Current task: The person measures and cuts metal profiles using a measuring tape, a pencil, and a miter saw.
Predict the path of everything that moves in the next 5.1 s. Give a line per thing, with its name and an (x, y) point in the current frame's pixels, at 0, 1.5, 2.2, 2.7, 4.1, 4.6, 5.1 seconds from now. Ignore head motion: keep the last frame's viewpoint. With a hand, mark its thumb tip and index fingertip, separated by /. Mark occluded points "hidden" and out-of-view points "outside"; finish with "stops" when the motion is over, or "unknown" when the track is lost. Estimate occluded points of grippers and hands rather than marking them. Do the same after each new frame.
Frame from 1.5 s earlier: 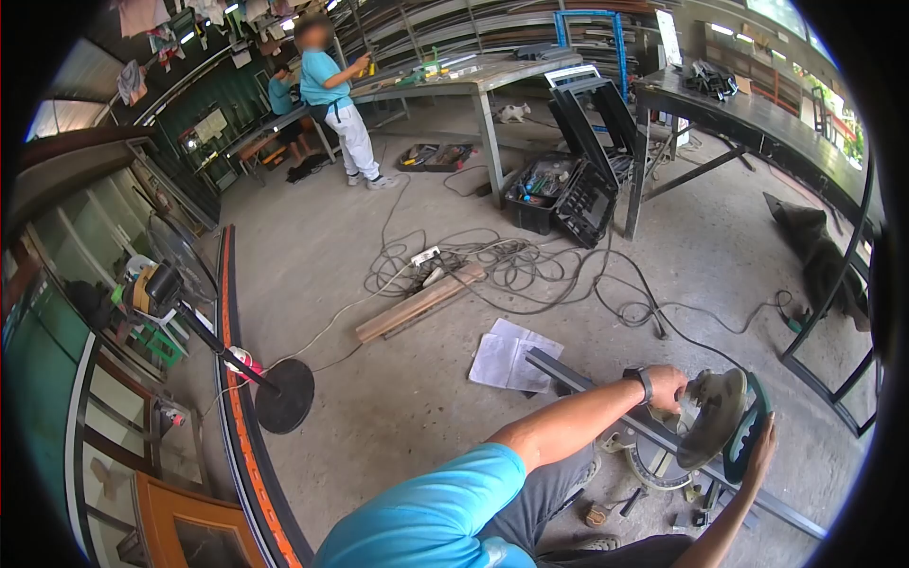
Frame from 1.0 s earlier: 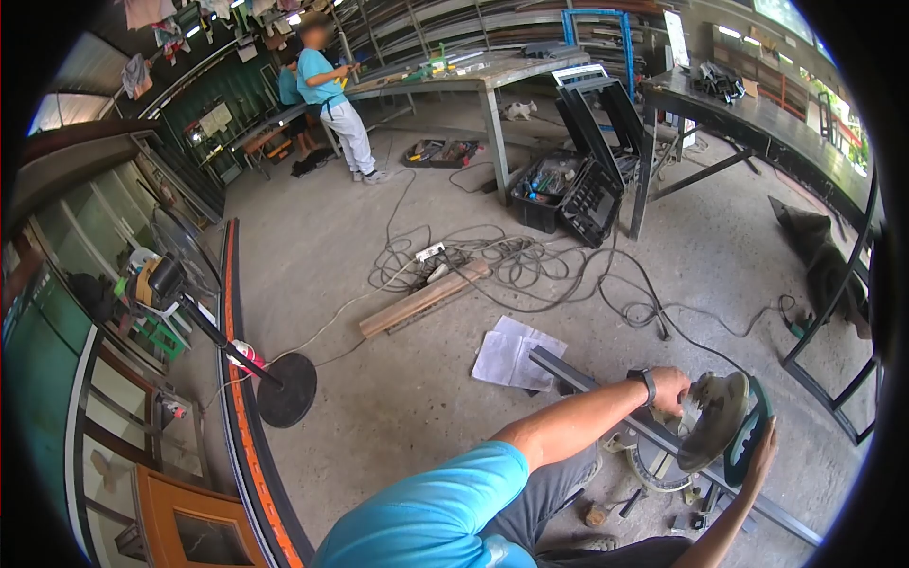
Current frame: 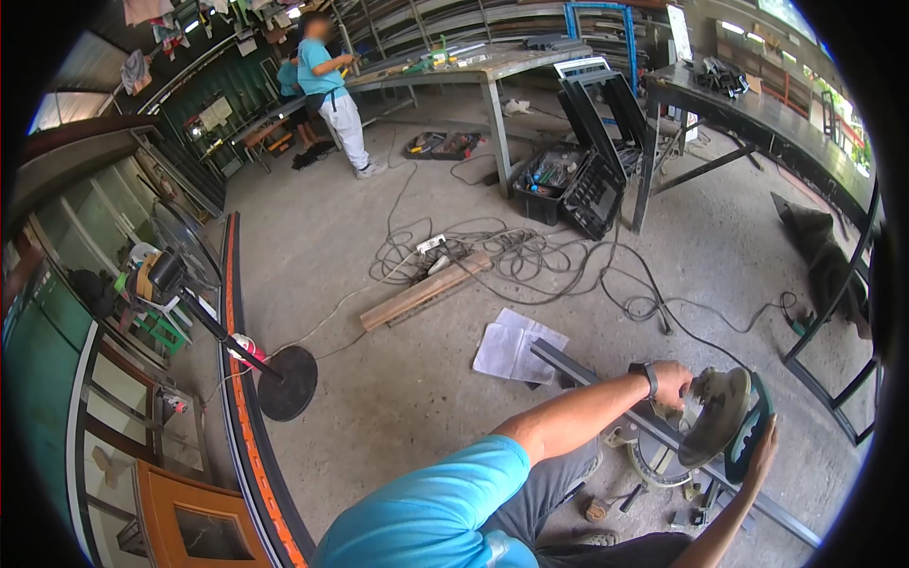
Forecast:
miter saw with teal handle: (716, 416) (705, 428) (706, 428) (707, 427) (707, 425) (708, 427) (712, 435)
long gray metal profile: (682, 444) (752, 437) (753, 433) (754, 434) (755, 436) (756, 436) (776, 471)
left hand: (679, 409)/(679, 392) (632, 415)/(638, 388) stops
right hand: (775, 415)/(760, 424) (734, 456)/(729, 457) (738, 455)/(729, 456) (748, 454)/(730, 453) (747, 458)/(719, 467) (745, 459)/(717, 467) (733, 472)/(710, 479)

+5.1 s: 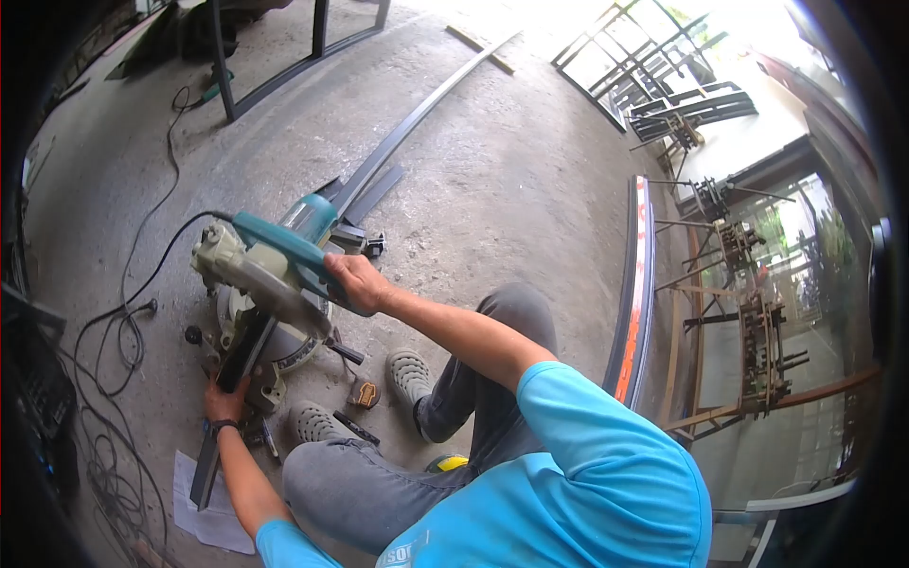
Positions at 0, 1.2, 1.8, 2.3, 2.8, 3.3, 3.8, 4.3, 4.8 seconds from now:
miter saw with teal handle: (270, 281) (267, 287) (266, 265) (245, 241) stops
long gray metal profile: (355, 185) (378, 174) (321, 192) (282, 248) (282, 248) (282, 248) (256, 336) (254, 348) (254, 348)
short gray metal profile piece: hidden hidden hidden (232, 490) (309, 548) stops
orange tape measure with yellow blade: (365, 393) (365, 393) (365, 393) (365, 393) (365, 393) (365, 393) (365, 393) (356, 387) (301, 419)
dark marking pencil: hidden hidden hidden hidden hidden (259, 303) (200, 510) (271, 443) (250, 436)
left hand: (246, 380)/(217, 369) (245, 380)/(216, 367) (248, 379)/(219, 365) (264, 500)/(253, 509) (275, 482)/(266, 488) (283, 311)/(277, 314) (222, 493)/(203, 495) (282, 431)/(266, 436) (270, 464)/(256, 459)
right hand: (329, 253)/(331, 281) (338, 273)/(338, 289) (305, 243)/(308, 238) (209, 178)/(235, 174) (208, 174)/(230, 175) (208, 176)/(227, 174) (312, 379)/(309, 373) (360, 407)/(338, 390) (315, 437)/(277, 408)

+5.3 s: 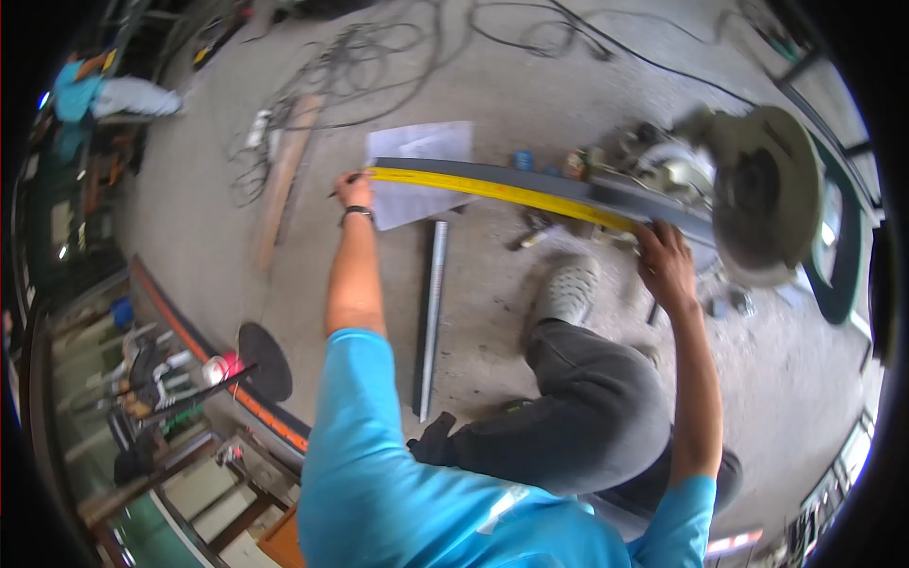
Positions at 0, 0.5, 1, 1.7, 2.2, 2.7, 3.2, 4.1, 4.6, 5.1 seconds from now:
long gray metal profile: (653, 212) (653, 212) (653, 212) (616, 208) (658, 218) (658, 218) (658, 218) (666, 227) (687, 228) (702, 224)
orange tape measure with yellow blade: (650, 236) (650, 233) (648, 235) (628, 230) (631, 230) (633, 231) (633, 232) (615, 262) (613, 327) (607, 340)
dark marking pencil: (559, 199) (554, 173) (450, 159) (531, 175) (529, 170) (551, 176) (557, 176) (471, 180) (481, 177) hidden
left hand: (367, 171)/(353, 173) (549, 202)/(564, 190) (486, 183)/(474, 168) (550, 172)/(546, 159) (552, 166)/(552, 167) (573, 188)/(570, 186) (573, 194)/(571, 193) (495, 168)/(494, 162) (506, 198)/(486, 166) (619, 211)/(591, 163)
right hand: (646, 259)/(639, 224) (645, 249)/(638, 223) (644, 253)/(635, 225) (629, 252)/(624, 223) (629, 255)/(622, 224) (630, 252)/(626, 222) (629, 252)/(627, 224) (614, 280)/(617, 239) (607, 332)/(623, 295) unknown

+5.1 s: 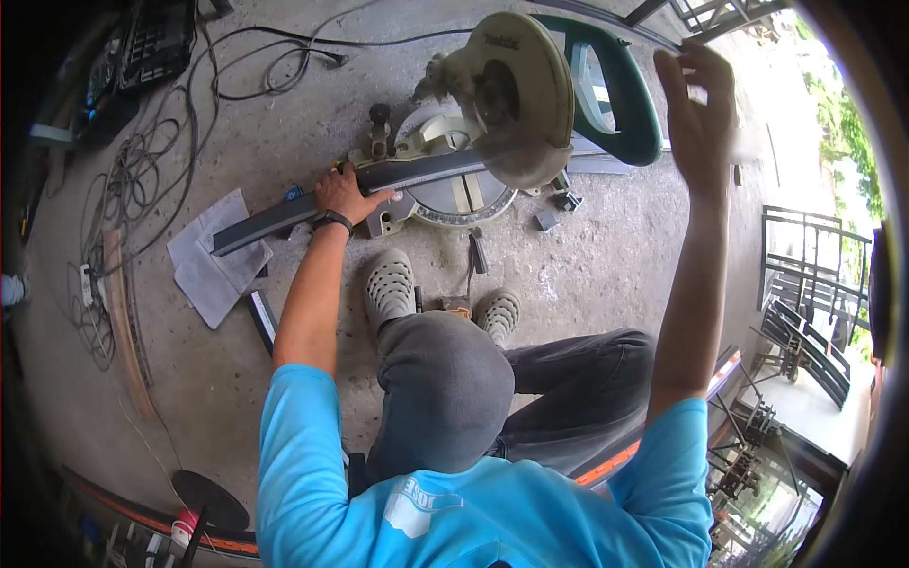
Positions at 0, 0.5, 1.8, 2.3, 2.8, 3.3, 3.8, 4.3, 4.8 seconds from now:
miter saw with teal handle: (514, 102) (514, 129) (505, 142) (502, 142) (496, 141) (496, 145) (491, 143) (481, 144) (513, 116)
long gray metal profile: (476, 160) (467, 161) (611, 142) (620, 142) (686, 164) (717, 190) (719, 193) (724, 199) (702, 194)
left hand: (390, 195)/(348, 168) (378, 197)/(348, 167) (381, 196)/(351, 169) (382, 197)/(353, 169) (385, 198)/(353, 171) (386, 198)/(357, 169) (382, 197)/(349, 168) (378, 199)/(343, 167) (316, 269)/(282, 261)
right hand: (665, 53)/(684, 44) (626, 111)/(585, 125) (613, 164)/(570, 180) (613, 166)/(569, 183) (606, 174)/(571, 193) (593, 193)/(566, 201) (589, 201)/(564, 209) (576, 210)/(555, 216) (672, 96)/(652, 75)

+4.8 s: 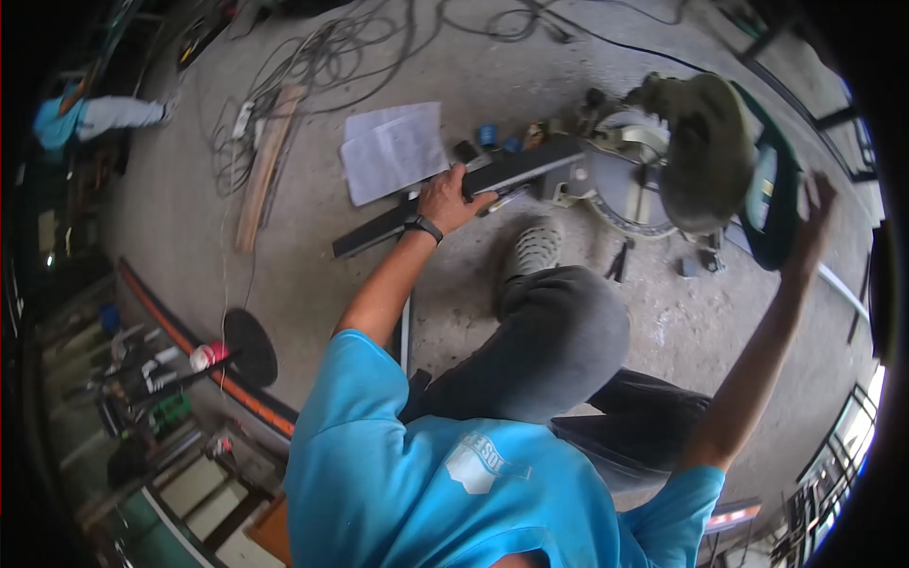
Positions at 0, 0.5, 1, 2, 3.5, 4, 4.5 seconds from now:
long gray metal profile: (831, 280) (831, 280) (831, 280) (627, 180) (619, 179) (619, 187) (611, 189)
short gray metal profile piece: (457, 192) (386, 283) (410, 309) stops
orange tape measure with yellow blade: (577, 302) (577, 302) (577, 302) (584, 294) (635, 198) (625, 201) (619, 202)
dark marking pencil: hidden hidden (588, 188) (360, 164) (388, 142) (501, 175) (505, 163)
left hand: (488, 195)/(460, 174) (393, 260)/(377, 270) (597, 189)/(599, 180) (377, 170)/(356, 161) (407, 144)/(394, 141) (488, 184)/(491, 167) (515, 134)/(513, 148)
right hand: (830, 197)/(821, 174) (655, 280)/(649, 281) (646, 229)/(646, 229) (570, 297)/(584, 283) (631, 218)/(623, 187) (625, 223)/(616, 190) (621, 220)/(610, 196)

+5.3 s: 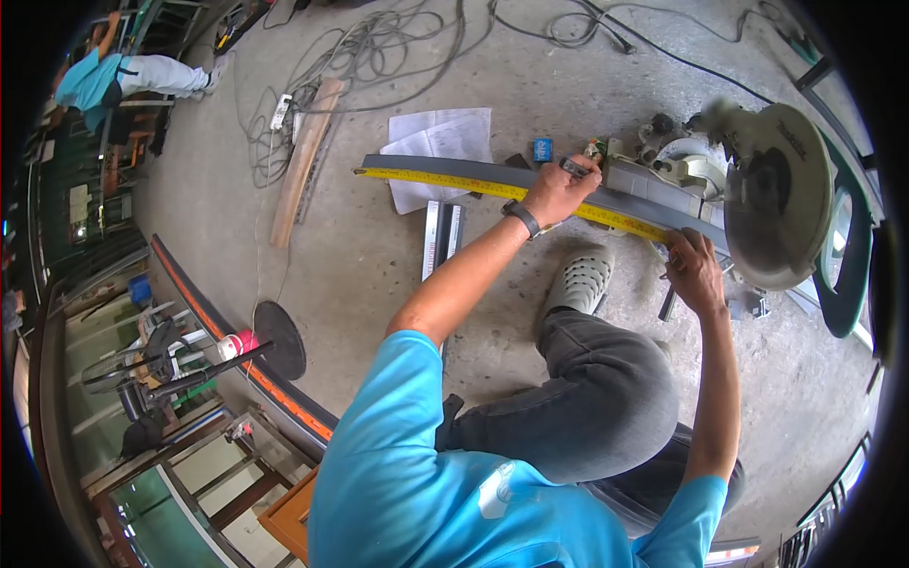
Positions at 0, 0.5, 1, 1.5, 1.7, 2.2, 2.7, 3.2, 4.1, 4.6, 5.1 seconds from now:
long gray metal profile: (653, 214) (653, 214) (653, 214) (653, 214) (653, 214) (653, 214) (653, 214) (653, 214) (653, 214) (687, 218) (699, 212)
orange tape measure with yellow blade: (679, 243) (680, 245) (679, 244) (678, 244) (678, 244) (678, 244) (680, 245) (683, 246) (653, 284) (624, 326) (621, 332)
dark marking pencil: (575, 168) (598, 175) (605, 181) (603, 181) (604, 181) (603, 181) (556, 166) (448, 250) (466, 226) (533, 169) hidden
left hand: (599, 179)/(594, 177) (616, 198)/(612, 192) (621, 202)/(617, 197) (619, 203)/(614, 197) (619, 203)/(614, 198) (619, 203)/(616, 197) (583, 173)/(579, 173) (462, 239)/(457, 236) (488, 208)/(473, 188) (557, 197)/(541, 163) (629, 203)/(607, 159)
right hand: (674, 267)/(670, 232) (674, 267)/(673, 234) (673, 266)/(673, 233) (673, 266)/(672, 233) (674, 267)/(672, 233) (673, 268)/(672, 233) (670, 268)/(669, 240) (674, 266)/(672, 234) (649, 298)/(647, 262) (617, 333)/(625, 306) unknown

